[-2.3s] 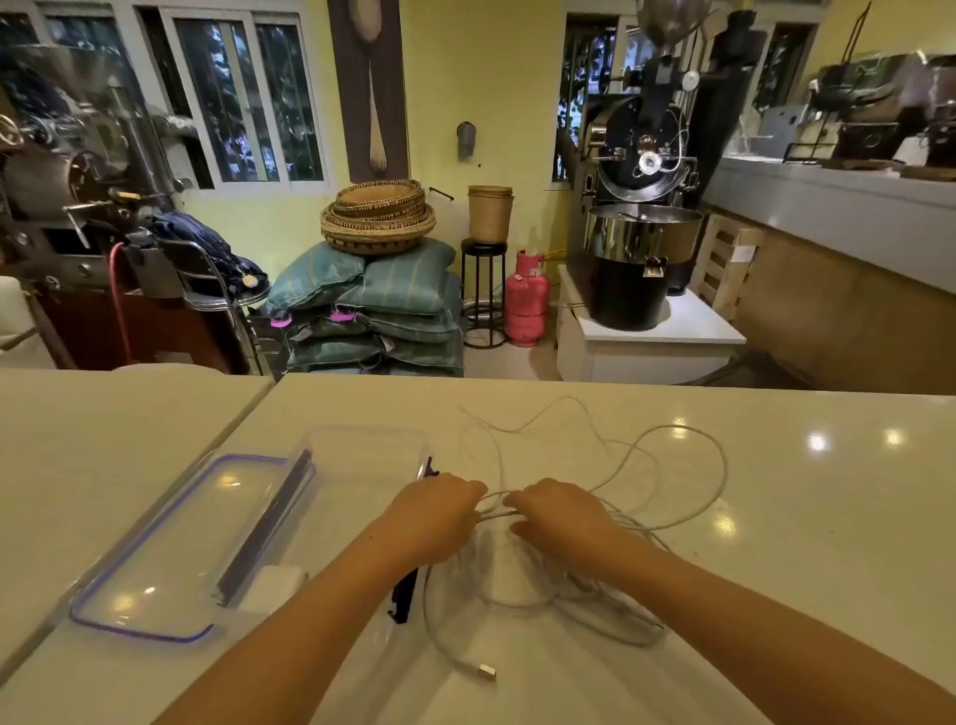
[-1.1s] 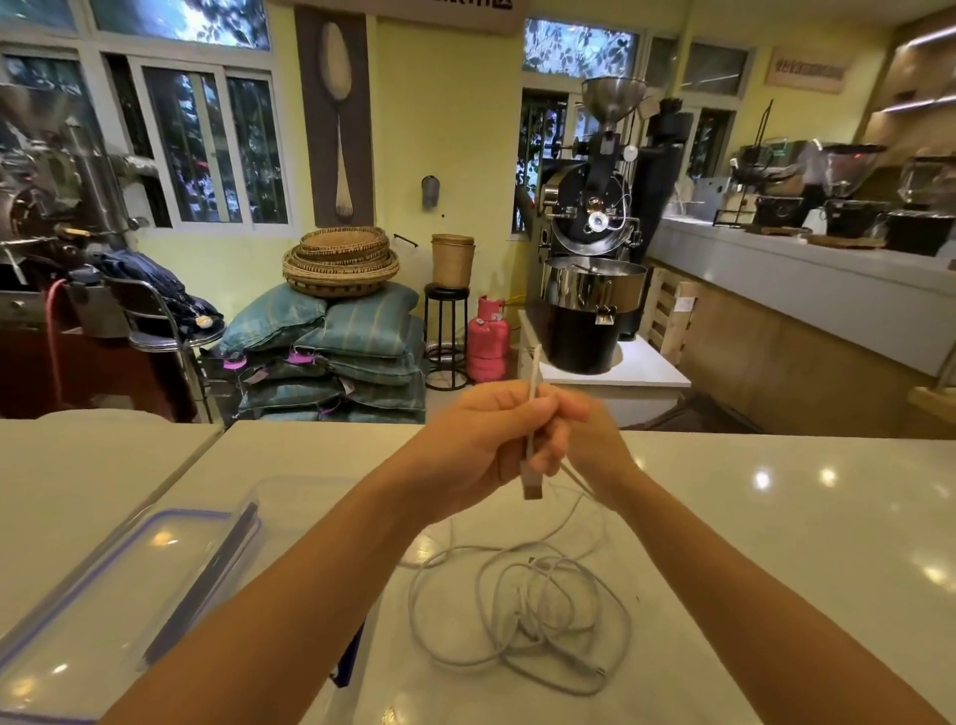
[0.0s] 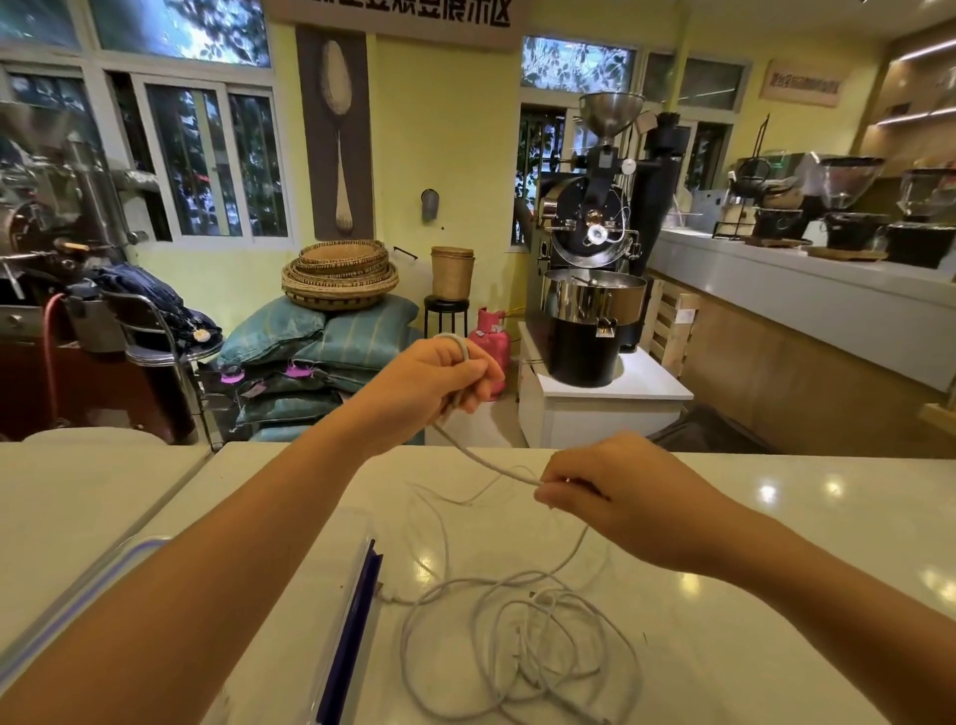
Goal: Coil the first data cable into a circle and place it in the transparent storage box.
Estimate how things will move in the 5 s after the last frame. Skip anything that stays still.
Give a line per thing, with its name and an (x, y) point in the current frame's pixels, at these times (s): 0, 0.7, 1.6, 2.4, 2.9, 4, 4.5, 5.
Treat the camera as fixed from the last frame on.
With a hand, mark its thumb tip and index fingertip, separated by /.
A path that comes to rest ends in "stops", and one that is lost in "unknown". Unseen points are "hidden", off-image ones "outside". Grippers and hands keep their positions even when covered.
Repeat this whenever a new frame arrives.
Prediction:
grey-white USB data cable: (500, 468) (545, 412) (462, 357) (551, 398) (519, 352) (477, 366) (533, 405) (527, 355)
left hand: (485, 365)/(503, 384) (548, 429)/(592, 465) (505, 318)/(515, 348) (582, 433)/(590, 472) (576, 382)/(573, 405) (518, 375)/(509, 388) (566, 423)/(580, 466) (563, 329)/(593, 379)
right hand: (519, 471)/(515, 479) (557, 332)/(574, 333) (475, 440)/(448, 450) (578, 317)/(575, 322) (509, 378)/(491, 394) (487, 433)/(480, 452) (559, 376)/(559, 363) (506, 369)/(489, 390)

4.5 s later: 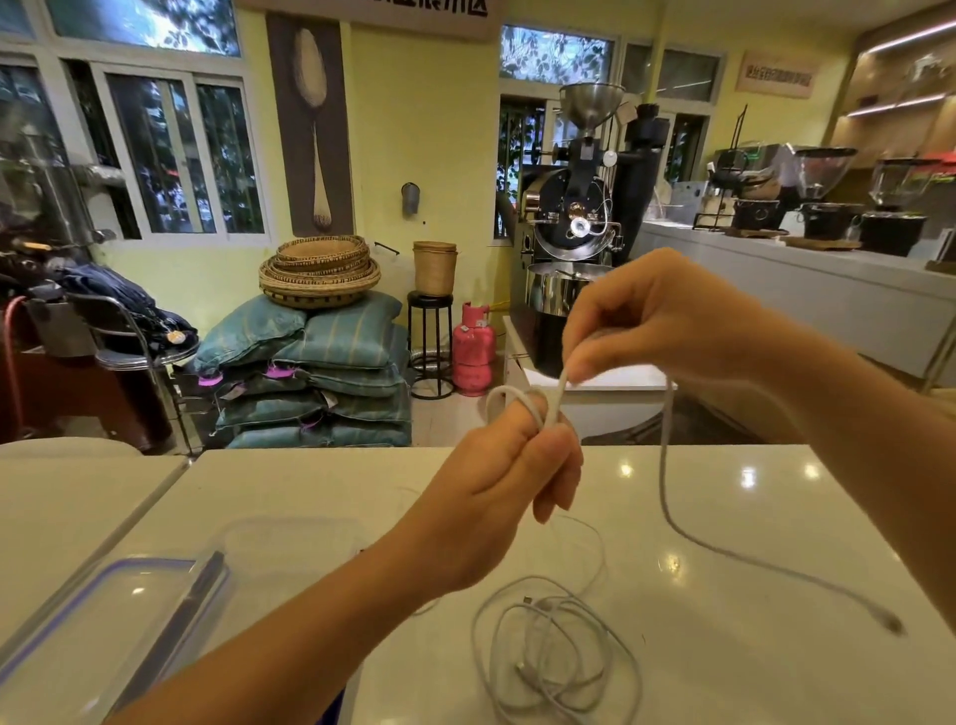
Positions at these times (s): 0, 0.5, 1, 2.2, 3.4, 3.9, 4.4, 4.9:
grey-white USB data cable: (530, 413) (520, 357) (487, 356) (515, 416) (469, 431) (531, 515) (526, 510) (520, 509)
left hand: (566, 431)/(581, 476) (559, 330)/(593, 383) (523, 351)/(538, 368) (536, 390)/(553, 439) (488, 397)/(502, 433) (542, 458)/(558, 496) (530, 465)/(552, 493) (520, 450)/(516, 499)
right hand: (557, 382)/(556, 367) (497, 371)/(481, 393) (467, 455)/(444, 445) (498, 390)/(493, 420) (477, 505)/(441, 494) (521, 446)/(510, 439) (517, 439)/(536, 476) (531, 445)/(535, 483)

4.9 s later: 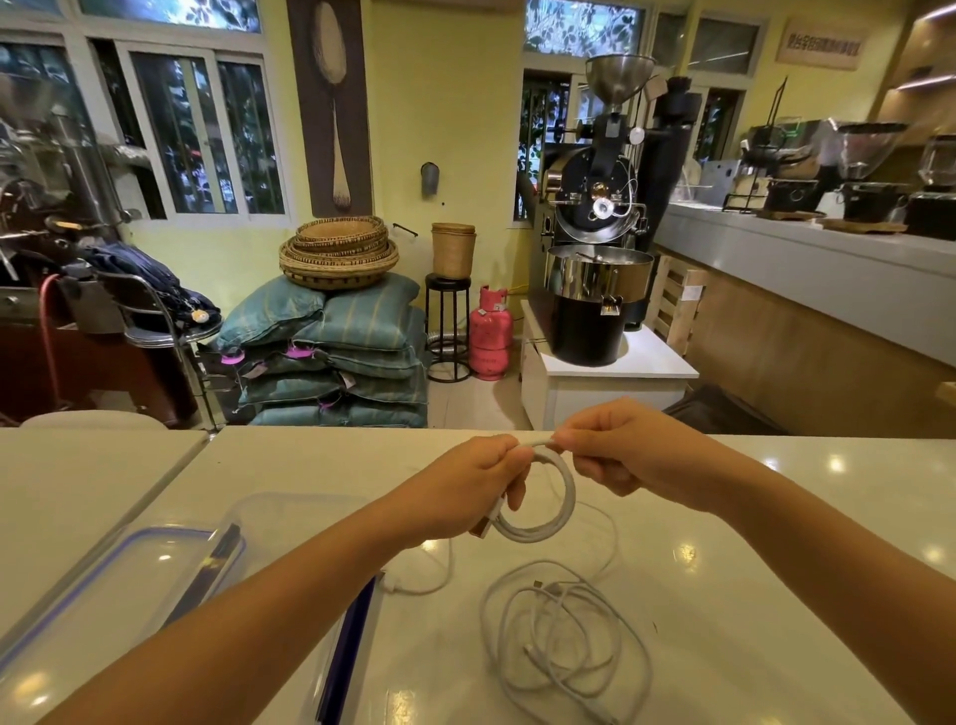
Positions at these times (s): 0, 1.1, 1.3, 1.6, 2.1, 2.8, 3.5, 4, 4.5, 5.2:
grey-white USB data cable: (532, 493) (516, 456) (515, 457) (503, 458) (498, 467) (490, 463) (481, 473) (505, 490) (513, 496) (497, 486)
left hand: (533, 433)/(528, 483) (504, 400)/(504, 447) (505, 404)/(500, 450) (488, 404)/(486, 447) (484, 418)/(489, 454) (477, 412)/(484, 452) (477, 424)/(485, 456) (512, 456)/(494, 488) (509, 450)/(499, 464) (488, 452)/(485, 454)
right hand: (545, 429)/(549, 467) (519, 428)/(503, 437) (518, 431)/(506, 434) (508, 430)/(498, 423) (506, 464)/(493, 438) (496, 454)/(500, 447) (527, 402)/(522, 419) (540, 371)/(570, 351) (518, 414)/(521, 422) (495, 462)/(480, 463)

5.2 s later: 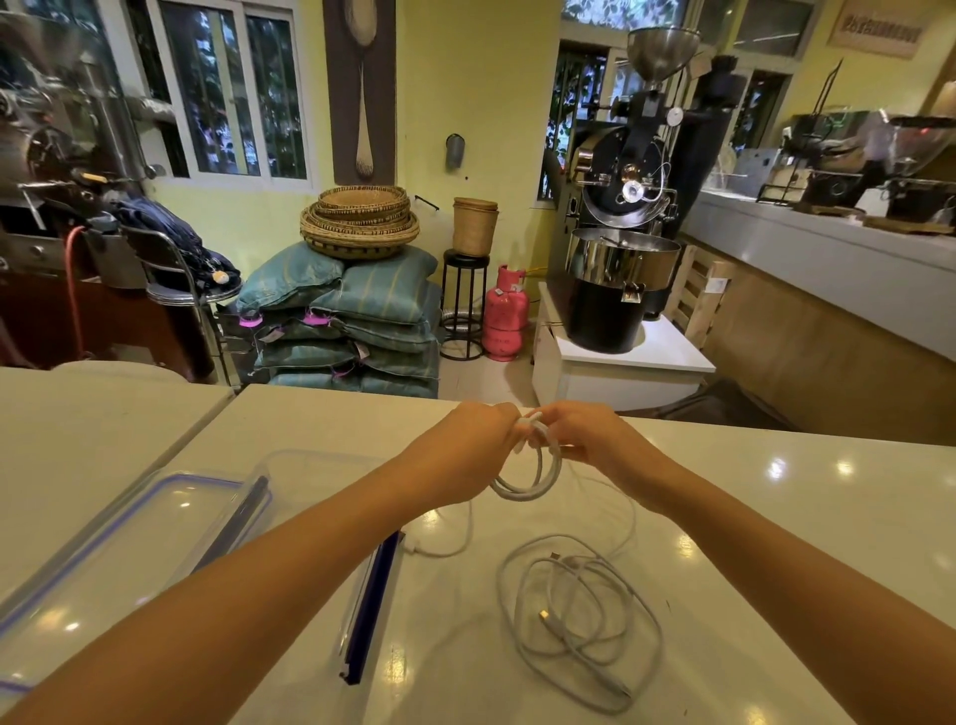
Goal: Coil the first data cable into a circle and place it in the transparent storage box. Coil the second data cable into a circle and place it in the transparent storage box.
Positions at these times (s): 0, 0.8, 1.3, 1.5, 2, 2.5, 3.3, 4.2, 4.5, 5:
grey-white USB data cable: (526, 457) (513, 439) (503, 436) (493, 432) (473, 435) (446, 449) (305, 514) (301, 526) stops
left hand: (519, 423)/(514, 425) (510, 396)/(504, 417) (490, 395)/(496, 420) (479, 385)/(482, 414) (469, 385)/(465, 412) (457, 406)/(451, 440) (309, 486)/(302, 480) (306, 500)/(299, 497) (330, 466)/(324, 458) (449, 469)/(454, 473)
right hand: (525, 433)/(511, 433) (518, 441)/(513, 385) (503, 428)/(495, 430) (505, 434)/(493, 421) (482, 464)/(474, 439) (460, 427)/(466, 407) (328, 491)/(332, 486) (321, 504)/(321, 494) (366, 455)/(359, 437) (463, 502)/(468, 475)

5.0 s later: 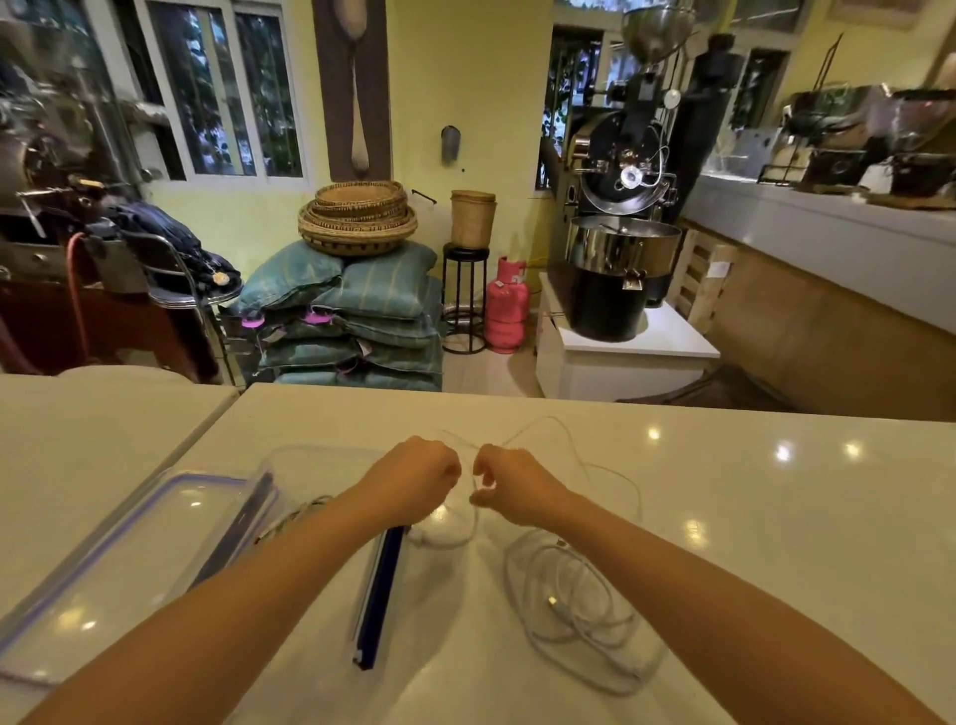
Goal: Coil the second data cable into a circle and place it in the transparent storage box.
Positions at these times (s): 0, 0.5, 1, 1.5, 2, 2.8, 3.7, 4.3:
thin white data cable: (565, 433) (507, 462) (540, 367) (514, 342) (497, 350) (564, 319) (528, 329) (570, 314)
left hand: (453, 460)/(459, 464) (485, 507)/(476, 464) (549, 373)/(577, 403) (620, 238)/(649, 254) (522, 207)/(538, 222) (575, 276)/(599, 320) (539, 300)/(545, 340) (593, 276)/(602, 321)
right hand: (468, 493)/(473, 466) (476, 458)/(483, 472) (539, 325)/(523, 329) (499, 332)/(476, 340) (518, 358)/(484, 369) (582, 251)/(578, 272) (539, 291)/(566, 297) (589, 234)/(587, 247)

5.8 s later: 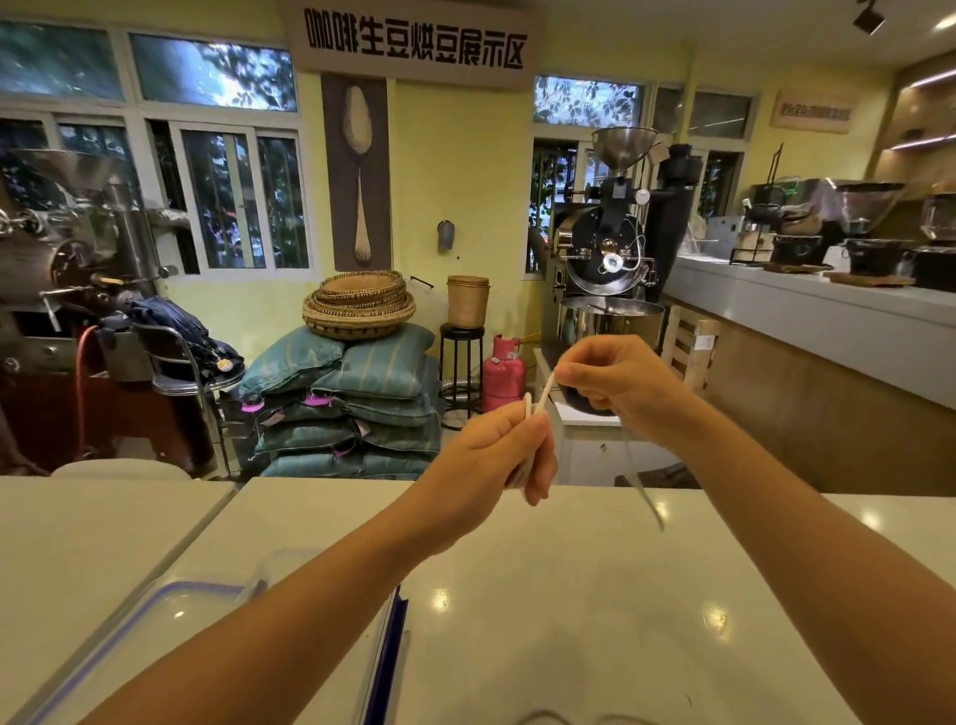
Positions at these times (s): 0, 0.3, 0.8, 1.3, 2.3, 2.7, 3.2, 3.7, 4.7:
thin white data cable: (532, 426) (531, 404) (472, 410) (514, 452) (490, 411) (490, 471) (509, 474) (516, 472) (515, 483)
left hand: (547, 411)/(553, 465) (558, 359)/(567, 411) (505, 395)/(497, 430) (533, 430)/(529, 493) (521, 393)/(519, 428) (524, 441)/(526, 480) (536, 449)/(541, 483) (517, 426)/(526, 464) (508, 433)/(515, 461)
right hand: (549, 367)/(555, 377) (497, 435)/(504, 462) (476, 476)/(475, 486) (556, 373)/(551, 377) (460, 502)/(451, 516) (504, 437)/(505, 454) (529, 416)/(533, 446) (540, 417)/(562, 450) (507, 455)/(502, 458)

